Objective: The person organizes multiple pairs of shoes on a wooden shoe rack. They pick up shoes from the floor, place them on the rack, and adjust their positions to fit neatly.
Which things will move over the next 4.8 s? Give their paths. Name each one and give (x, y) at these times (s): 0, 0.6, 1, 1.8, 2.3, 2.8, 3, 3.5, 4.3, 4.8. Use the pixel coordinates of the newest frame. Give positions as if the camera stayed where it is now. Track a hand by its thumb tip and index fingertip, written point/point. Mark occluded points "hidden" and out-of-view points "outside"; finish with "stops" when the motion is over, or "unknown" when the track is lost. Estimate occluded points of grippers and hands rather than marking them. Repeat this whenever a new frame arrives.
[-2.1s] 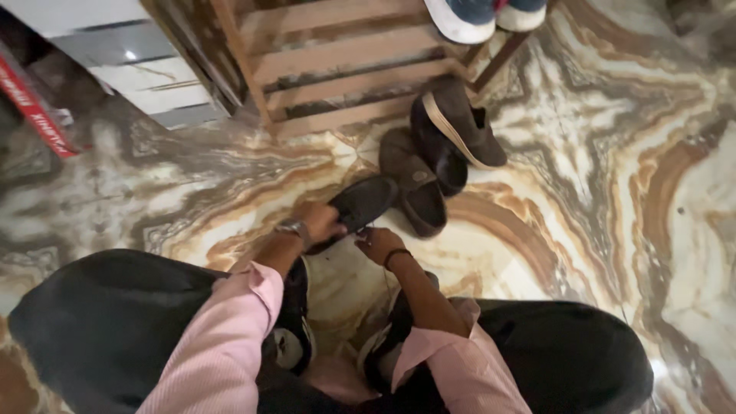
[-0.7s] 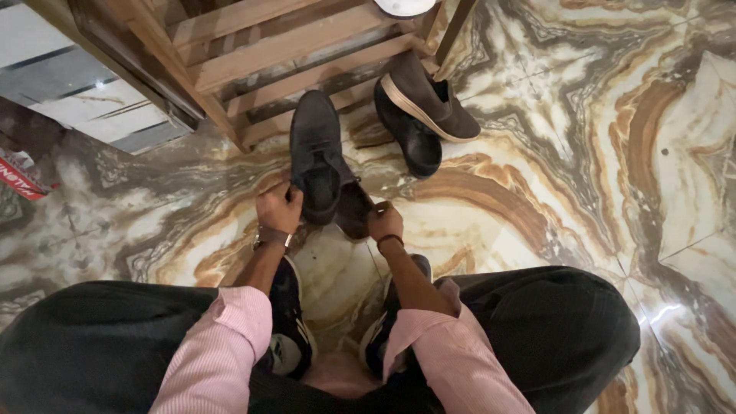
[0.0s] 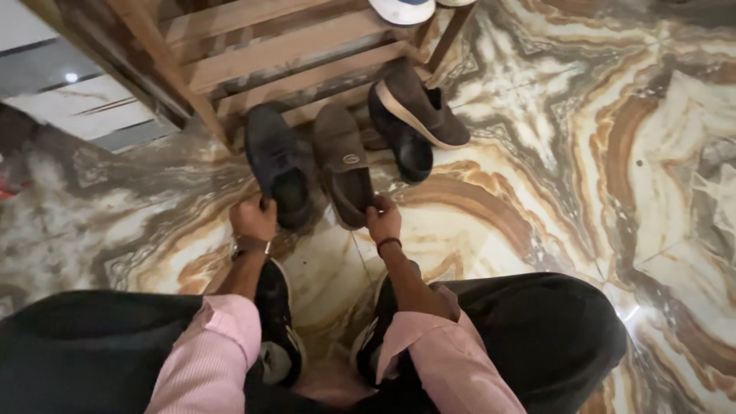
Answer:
black lace-up shoe: (277, 164) (292, 177) (299, 165) (285, 180) (283, 180) (295, 149) (319, 126) (296, 23) outside outside
black lace-up shoe: (401, 140) (387, 161) (371, 163) (331, 161) (331, 159) (397, 135) (431, 123) (508, 38) outside outside
brown loafer: (343, 164) (339, 183) stops
left hand: (269, 197)/(265, 200) (275, 205)/(270, 207) (283, 198)/(279, 200) (281, 212)/(276, 203) (302, 230)/(300, 223) (325, 188)/(309, 191) (344, 184)/(331, 187) (320, 155)/(319, 161) (200, 60)/(185, 38) (219, 57)/(191, 32)
right hand: (370, 204)/(374, 194) (381, 196)/(402, 186) (371, 199)/(382, 201) (336, 208)/(352, 192) (336, 205)/(354, 199) (365, 166)/(369, 169) (390, 148)/(393, 149) (399, 127)/(415, 126) (300, 71)/(330, 51) (265, 40)/(281, 14)

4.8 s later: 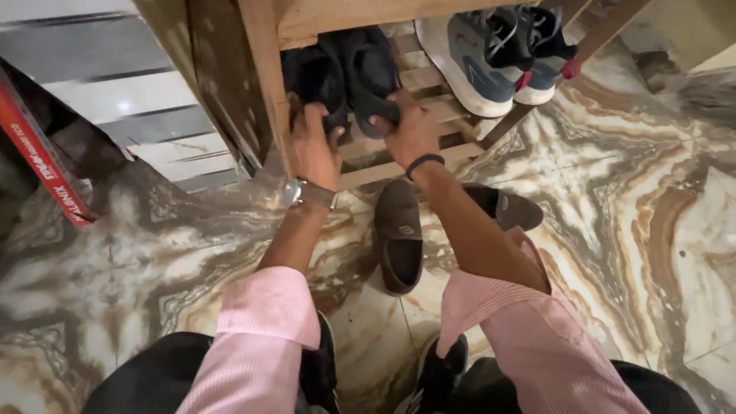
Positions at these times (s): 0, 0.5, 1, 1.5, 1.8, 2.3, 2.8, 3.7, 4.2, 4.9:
black lace-up shoe: (368, 76) (372, 77) (376, 75) (376, 75) (376, 75) (376, 75) (376, 75) (376, 75) (376, 75) (383, 78)
brown loafer: (398, 236) (398, 236) (398, 233) (361, 233) (339, 186) (322, 175) (316, 160) stops
brown loafer: (504, 208) (504, 208) (504, 208) (504, 208) (504, 208) (504, 208) (490, 211) (374, 161) (353, 157) (353, 157)
left hand: (337, 131)/(324, 112) (334, 137)/(320, 116) (375, 211)/(377, 181) (366, 272)/(372, 241) (381, 274)/(382, 250) (360, 260)/(362, 247) (365, 276)/(373, 258) (365, 268)/(371, 258) (357, 267)/(361, 247) (353, 165)/(332, 106)
right hand: (374, 120)/(392, 102) (369, 127)/(384, 91) (391, 292)/(410, 264) (378, 289)/(388, 285) (363, 255)/(371, 235) (328, 182)/(330, 163) (429, 223)/(451, 205) (377, 177)/(388, 169) (386, 218)/(385, 194) (369, 125)/(385, 89)

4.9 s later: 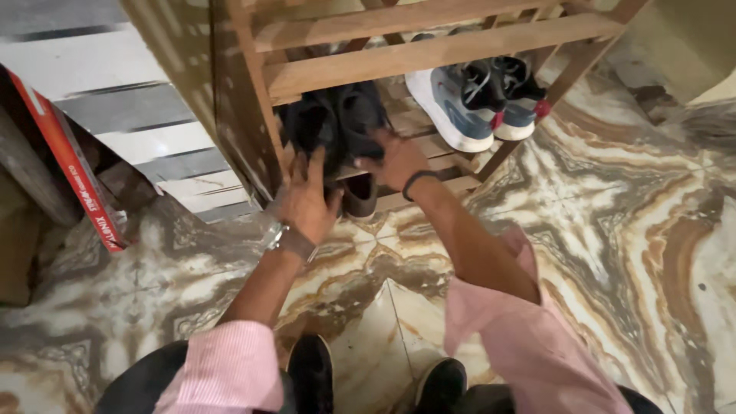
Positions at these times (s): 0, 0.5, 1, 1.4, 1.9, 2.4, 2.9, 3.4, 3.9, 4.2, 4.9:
black lace-up shoe: (311, 129) (341, 145) (418, 264) (418, 174) (416, 164) (437, 157) (420, 164) stops
black lace-up shoe: (361, 121) (396, 159) (456, 259) (468, 180) (463, 170) (479, 163) (459, 165) stops
brown loafer: (318, 193) (318, 193) (318, 193) (318, 193) (318, 193) (318, 193) (318, 193) (318, 193) (315, 194) (312, 188) (383, 212)
brown loafer: (359, 193) (359, 193) (359, 193) (359, 193) (359, 193) (359, 193) (359, 193) (359, 193) (351, 190) (354, 183) (456, 219)
left hand: (339, 194)/(318, 146) (346, 217)/(345, 209) (412, 308)/(397, 299) (423, 211)/(411, 205) (436, 186)/(426, 180) (442, 197)/(433, 182) (422, 196)/(412, 176) (340, 225)/(331, 208) (341, 231)/(330, 207) (328, 222)/(322, 217) (390, 236)/(360, 198)
right hand: (356, 160)/(369, 129) (384, 235)/(397, 227) (435, 304)/(443, 300) (462, 207)/(476, 195) (468, 170)/(469, 165) (473, 169)/(486, 164) (502, 183)/(509, 176) (447, 201)/(452, 190) (359, 221)/(363, 189) (365, 217)/(369, 213) (456, 224)/(476, 197)

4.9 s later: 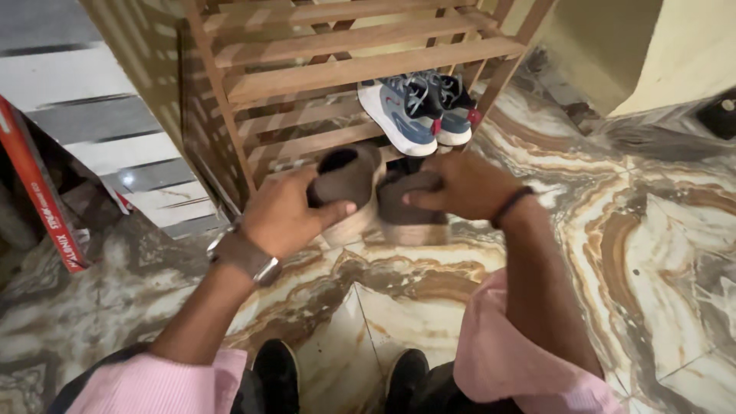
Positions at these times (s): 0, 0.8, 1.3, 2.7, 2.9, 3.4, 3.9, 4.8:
brown loafer: (345, 190) (286, 140) (291, 130) stops
brown loafer: (411, 201) (338, 134) (344, 134) (334, 126) stops
blue and white sneaker: (399, 115) (399, 115) (399, 115) (405, 105) (410, 110) (385, 224) (317, 202) (301, 202)
left hand: (351, 209)/(325, 180) (300, 180)/(281, 164) (309, 162)/(287, 151) (302, 169)/(284, 137) (300, 175)/(285, 147) (289, 190)/(275, 160) (290, 184)/(281, 165) (289, 176)/(278, 173)
right hand: (409, 201)/(427, 181) (348, 148)/(363, 143) (356, 169)/(367, 151) (403, 137)/(426, 105) (413, 150)/(430, 133) (379, 283)/(395, 276) (319, 227)/(333, 223) (404, 166)/(410, 159)

